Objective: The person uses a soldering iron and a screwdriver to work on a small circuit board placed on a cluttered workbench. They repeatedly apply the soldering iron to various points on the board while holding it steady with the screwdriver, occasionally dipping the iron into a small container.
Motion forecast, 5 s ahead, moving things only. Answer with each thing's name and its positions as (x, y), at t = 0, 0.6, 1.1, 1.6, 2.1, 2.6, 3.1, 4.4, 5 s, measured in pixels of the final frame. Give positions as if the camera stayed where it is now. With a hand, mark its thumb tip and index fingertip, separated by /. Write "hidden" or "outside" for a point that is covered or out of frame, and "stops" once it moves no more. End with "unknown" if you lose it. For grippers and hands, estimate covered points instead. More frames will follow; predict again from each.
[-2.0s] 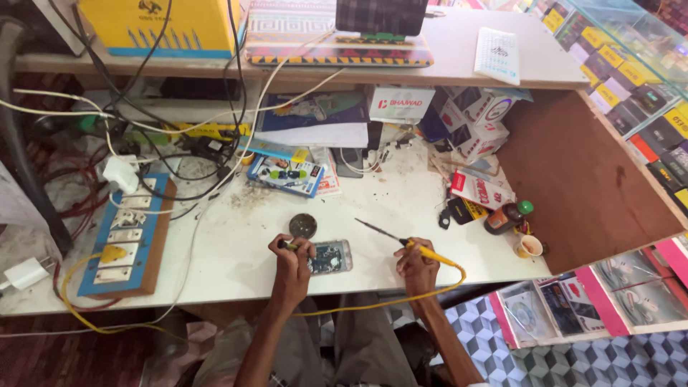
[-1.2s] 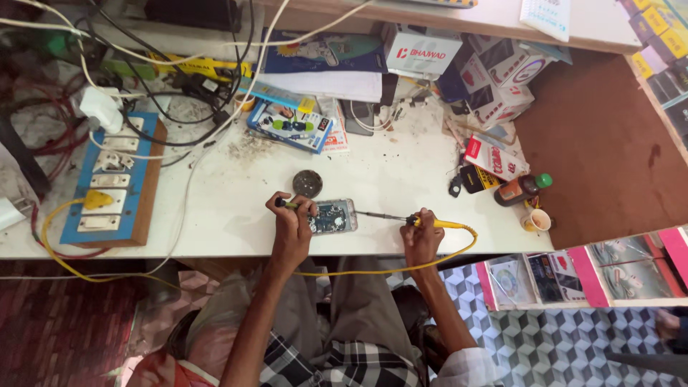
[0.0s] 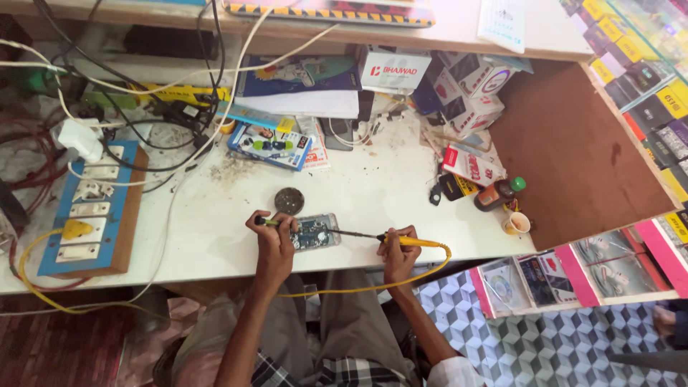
yellow soldering iron: (389, 239) (389, 240) (384, 219) (337, 207) (337, 208) (327, 217) (329, 213) (359, 206) (392, 230)
right hand: (392, 229)/(393, 239) (393, 230)/(394, 239) (388, 217)/(386, 217) (326, 205)/(329, 204) (328, 200)/(336, 212) (315, 210)/(329, 221) (317, 203)/(327, 213) (360, 210)/(361, 202) (410, 223)/(394, 228)

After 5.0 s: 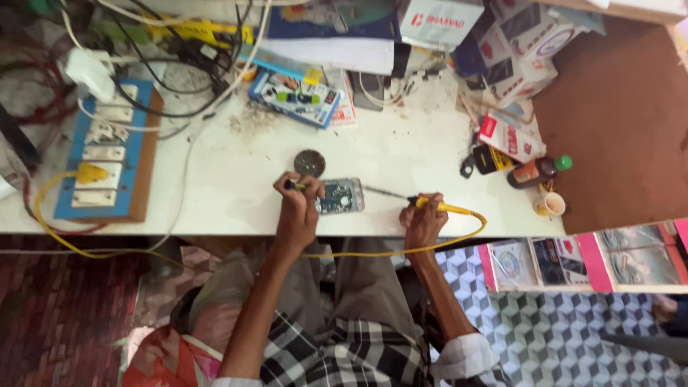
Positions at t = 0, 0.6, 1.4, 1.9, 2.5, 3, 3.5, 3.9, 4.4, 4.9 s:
yellow soldering iron: (419, 201) (415, 205) (407, 208) (410, 211) (405, 206) (405, 206) stops
left hand: (313, 187)/(301, 182) (311, 185)/(286, 162) (311, 184)/(288, 165) (310, 183)/(289, 169) stops
right hand: (441, 196)/(421, 199) (423, 198)/(419, 203) (414, 199)/(412, 208) (418, 201)/(420, 213) (411, 197)/(410, 204) (410, 197)/(408, 205) (408, 197)/(408, 205) (408, 197)/(407, 204) (407, 198)/(406, 204) (402, 198)/(404, 203)

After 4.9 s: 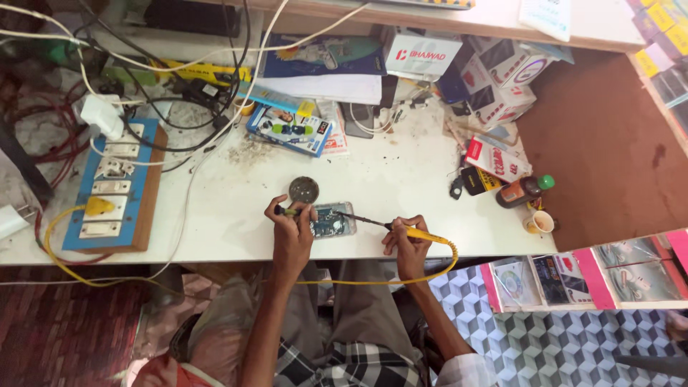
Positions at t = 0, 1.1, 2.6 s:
yellow soldering iron: (397, 228) (425, 212) (408, 213)
left hand: (308, 208)/(289, 199) (312, 216)/(287, 194) (312, 217)/(305, 201)
right hand: (399, 221)/(400, 225) (425, 213)/(426, 210) (410, 217)/(408, 212)

